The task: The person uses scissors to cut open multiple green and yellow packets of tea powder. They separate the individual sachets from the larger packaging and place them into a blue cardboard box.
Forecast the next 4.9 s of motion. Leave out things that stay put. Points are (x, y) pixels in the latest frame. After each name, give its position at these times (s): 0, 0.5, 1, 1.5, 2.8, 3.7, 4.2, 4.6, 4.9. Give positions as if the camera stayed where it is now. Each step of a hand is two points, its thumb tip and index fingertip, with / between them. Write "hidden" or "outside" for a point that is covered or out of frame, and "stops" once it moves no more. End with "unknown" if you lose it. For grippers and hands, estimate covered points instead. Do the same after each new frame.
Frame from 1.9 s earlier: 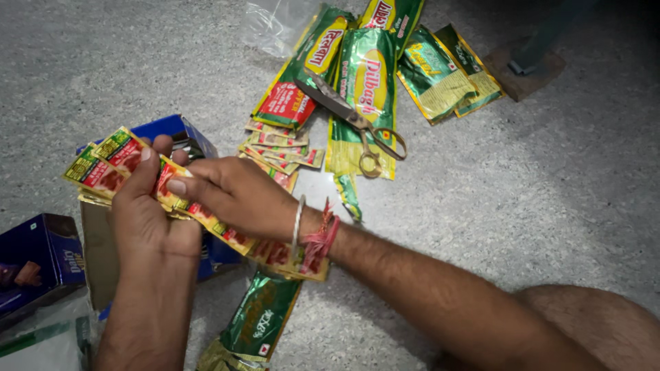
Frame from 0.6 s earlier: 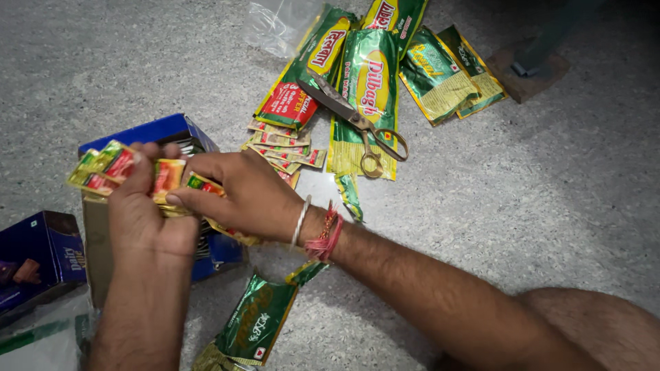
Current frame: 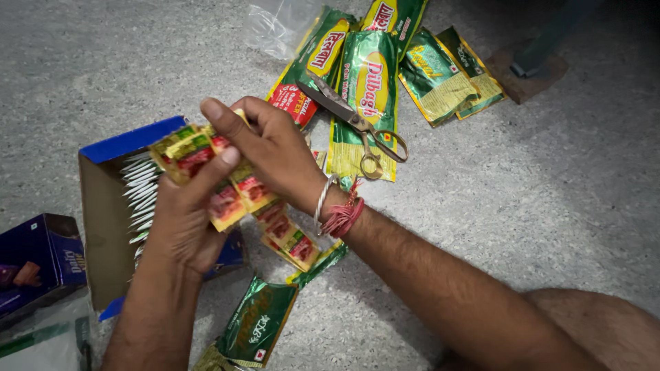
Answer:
yellow and red sachet strips: (214, 173) (178, 168) (168, 177) (159, 186) (148, 188) (137, 191) (225, 176) (168, 168) (169, 169)
left hand: (232, 154)/(228, 132) (176, 142)/(159, 132) (148, 143)/(156, 136) (134, 146)/(151, 149) (126, 158)/(141, 164) (117, 165)/(134, 172) (228, 145)/(234, 130) (149, 135)/(154, 129) (155, 137)/(145, 129)
right hand: (211, 113)/(225, 143) (196, 156)/(215, 174) (189, 183)/(200, 207) (173, 194)/(177, 191) (169, 200)/(179, 186) (157, 211)/(170, 193) (214, 102)/(217, 124) (190, 167)/(208, 178) (188, 163)/(225, 188)

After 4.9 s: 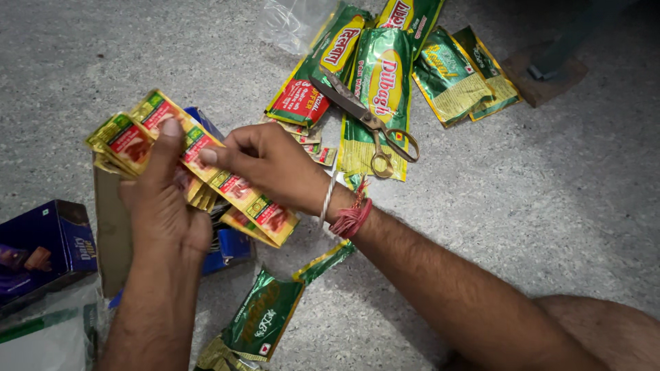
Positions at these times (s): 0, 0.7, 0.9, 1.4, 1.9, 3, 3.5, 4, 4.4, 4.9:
yellow and red sachet strips: (186, 160) (181, 163) (180, 169) (165, 171) (191, 169) (180, 150) (197, 153) (201, 163) (189, 148) (171, 171)
left hand: (173, 127)/(163, 118) (177, 121)/(170, 117) (162, 132)/(166, 135) (144, 133)/(157, 142) (154, 120)/(189, 126) (169, 122)/(165, 108) (134, 128)/(196, 117) (168, 124)/(191, 122) (223, 139)/(203, 125) (159, 137)/(164, 141)
right hand: (205, 155)/(240, 181) (198, 177)/(229, 196) (194, 179)/(218, 200) (185, 180)/(201, 188) (185, 148)/(192, 143) (198, 138)/(218, 166) (202, 132)/(207, 158) (209, 150)/(241, 187) (222, 159)/(242, 189) (185, 182)/(208, 200)

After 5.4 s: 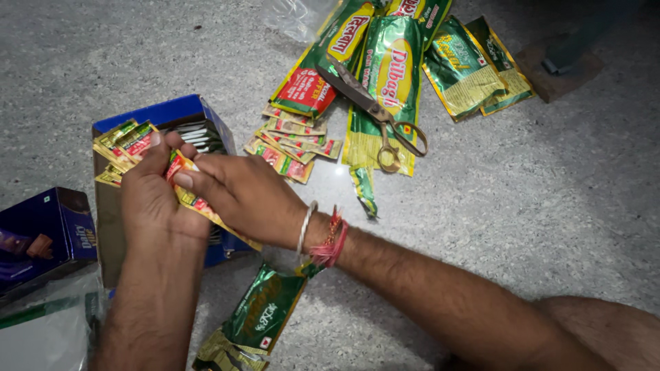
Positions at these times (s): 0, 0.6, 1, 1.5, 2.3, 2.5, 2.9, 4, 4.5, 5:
yellow and red sachet strips: (165, 165) (167, 157) (180, 160) (181, 158) (231, 155) (236, 153) (204, 142) (219, 161) (216, 157) (205, 151)
left hand: (152, 137)/(163, 142) (153, 119)/(155, 114) (168, 127)/(176, 121) (171, 123)/(175, 121) (214, 122)/(232, 126) (253, 135)/(259, 129) (215, 129)/(216, 116) (176, 128)/(212, 126) (186, 123)/(204, 119) (172, 118)/(191, 119)
right hand: (179, 179)/(205, 189) (175, 197)/(176, 192) (194, 196)/(194, 203) (199, 169)/(193, 193) (242, 87)/(218, 108) (237, 95)/(232, 101) (229, 122)/(233, 113) (220, 183)/(201, 127) (217, 182)/(195, 129) (227, 174)/(195, 126)

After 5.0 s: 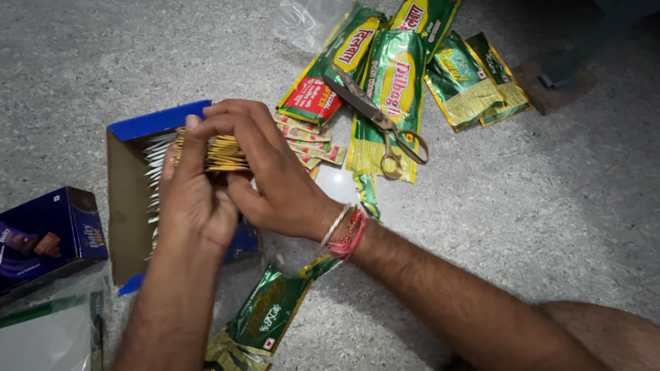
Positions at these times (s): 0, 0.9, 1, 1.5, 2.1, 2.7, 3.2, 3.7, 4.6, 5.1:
yellow and red sachet strips: (217, 153) (187, 163) (182, 183) (158, 239) (158, 250) (173, 243) (170, 246) (199, 233) stops
bunch of small yellow and red sachets: (308, 143) (308, 143) (308, 143) (308, 143) (308, 143) (308, 143) (308, 143) (308, 143) (276, 148) (277, 153)
left hand: (187, 120)/(204, 121) (165, 120)/(175, 137) (168, 131)/(171, 147) (135, 110)/(148, 124) (149, 116)/(161, 128) (153, 118)/(163, 133) (158, 120)/(168, 136) (186, 139)/(195, 150) (209, 144)/(207, 154) (214, 141)/(210, 146)
right hand: (239, 176)/(211, 128) (219, 184)/(190, 132) (209, 200)/(175, 151) (202, 237)/(163, 208) (189, 256)/(162, 225) (206, 253)/(178, 202) (186, 253)/(191, 218) (234, 173)/(231, 157) (276, 188)/(289, 123) (284, 183)/(292, 145)

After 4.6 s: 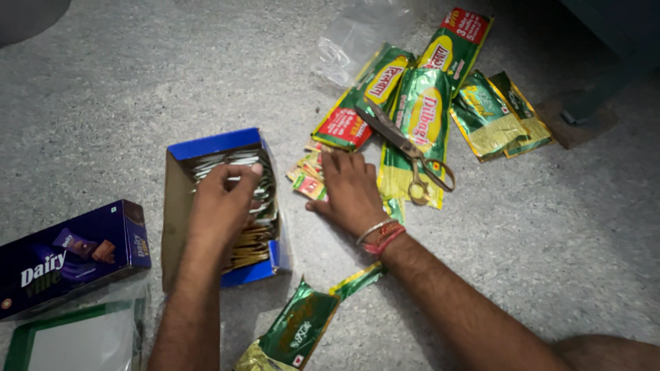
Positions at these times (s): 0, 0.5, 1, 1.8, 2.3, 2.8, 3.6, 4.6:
bunch of small yellow and red sachets: (311, 173) (312, 177) (314, 169) (306, 185) (317, 156) (263, 151) (253, 172) (282, 183)
left hand: (258, 169)/(254, 177) (264, 166)/(257, 170) (262, 170)/(258, 178) (266, 171)/(262, 179) (280, 174)/(271, 177) (288, 154)/(242, 142) (258, 166)/(269, 163) (281, 170)/(282, 160)
right hand: (311, 209)/(325, 151) (318, 205)/(327, 171) (325, 175)/(327, 158) (322, 197)/(319, 179) (320, 177)/(327, 155) (293, 188)/(283, 165) (282, 207)/(272, 165) (277, 200)/(268, 135)

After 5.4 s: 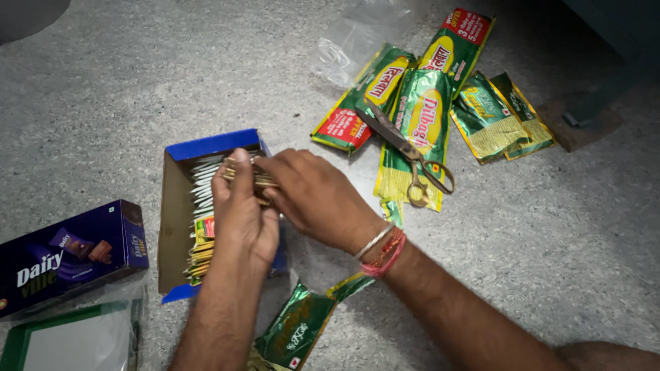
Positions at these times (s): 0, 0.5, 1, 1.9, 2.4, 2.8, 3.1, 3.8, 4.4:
bunch of small yellow and red sachets: (251, 177) (249, 172) (251, 169) (252, 179) (223, 195) (229, 184) (226, 205) (220, 228) (225, 226)
left hand: (237, 154)/(237, 156) (216, 150)/(237, 151) (260, 159)/(245, 153) (218, 228)/(225, 216) (220, 234)/(222, 223) (226, 229)/(226, 208) (219, 232)/(217, 225) (205, 227)/(214, 212) (207, 216)/(212, 207)
right hand: (271, 196)/(260, 160) (274, 198)/(265, 155) (283, 192)/(270, 148) (277, 188)/(271, 164) (240, 206)/(234, 181) (248, 188)/(240, 172) (233, 205)/(229, 191) (230, 236)/(223, 214) (238, 226)/(235, 214)

